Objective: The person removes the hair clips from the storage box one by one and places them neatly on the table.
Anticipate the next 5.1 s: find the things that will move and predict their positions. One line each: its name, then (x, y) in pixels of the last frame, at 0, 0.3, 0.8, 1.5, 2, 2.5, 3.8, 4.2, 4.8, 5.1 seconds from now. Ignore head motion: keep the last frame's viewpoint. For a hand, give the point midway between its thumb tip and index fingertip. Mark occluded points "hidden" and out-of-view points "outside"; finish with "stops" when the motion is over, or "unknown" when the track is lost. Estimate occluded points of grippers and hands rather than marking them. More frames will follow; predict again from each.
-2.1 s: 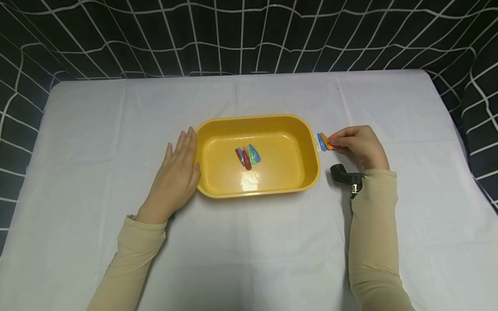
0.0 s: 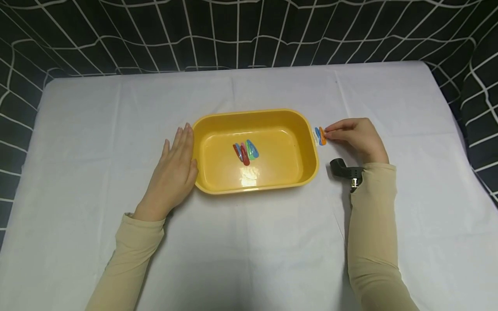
right hand: (329, 135) (330, 133) (332, 130) (330, 124) (324, 125) (315, 129) (283, 135) (273, 136) (267, 143) (266, 149)

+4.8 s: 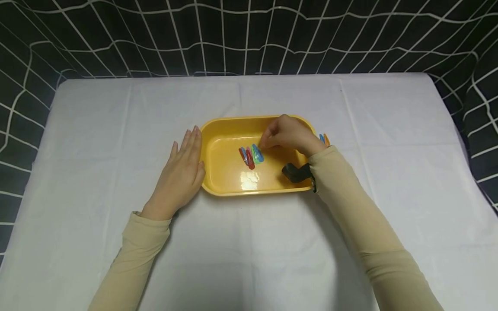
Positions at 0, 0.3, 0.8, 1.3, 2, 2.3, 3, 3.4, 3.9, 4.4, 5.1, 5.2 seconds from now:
blue hair clip: (258, 154) (258, 154) (257, 151) (259, 153) (260, 152) (260, 151) (268, 146) (272, 146) (280, 147) (291, 142) (307, 139) (310, 138)
right hand: (272, 147) (271, 153) (270, 156) (271, 156) (272, 154) (271, 152) (281, 148) (285, 149) (290, 149) (299, 144) (314, 142) (315, 142)

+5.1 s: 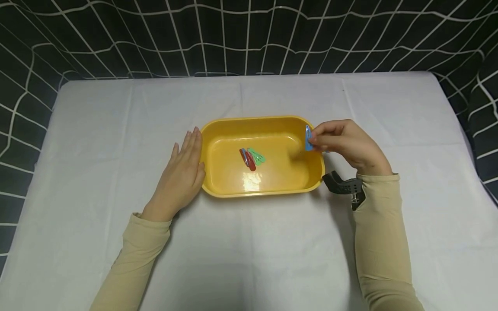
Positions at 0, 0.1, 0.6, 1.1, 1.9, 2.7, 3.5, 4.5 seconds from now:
blue hair clip: (308, 139) (311, 138) (325, 136) (331, 140) (337, 144) (333, 143) stops
right hand: (315, 142) (317, 142) (329, 141) (333, 144) (338, 146) (335, 145) (336, 144) (341, 142)

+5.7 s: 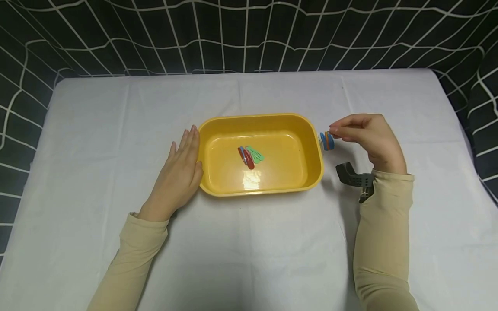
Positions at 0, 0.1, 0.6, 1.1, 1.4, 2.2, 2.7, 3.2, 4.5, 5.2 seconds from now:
right hand: (333, 132) (331, 132) (320, 135) (314, 137) (304, 138) (273, 143) (267, 149) (266, 153) stops

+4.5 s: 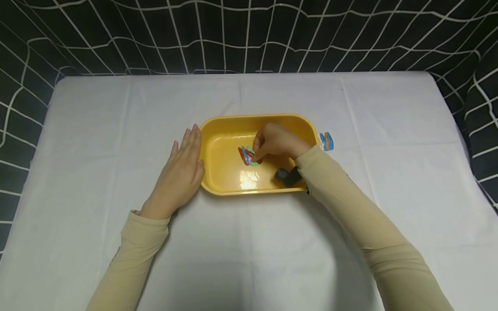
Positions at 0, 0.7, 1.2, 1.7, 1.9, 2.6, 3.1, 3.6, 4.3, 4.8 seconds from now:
red hair clip: (254, 155) (256, 156) (257, 153) (259, 152) (259, 151) (266, 147) (277, 145) (288, 145) (306, 139) (319, 133)
right hand: (266, 158) (268, 155) (268, 153) (268, 152) (269, 151) (277, 148) (288, 147) (298, 148) (312, 142) (324, 138)

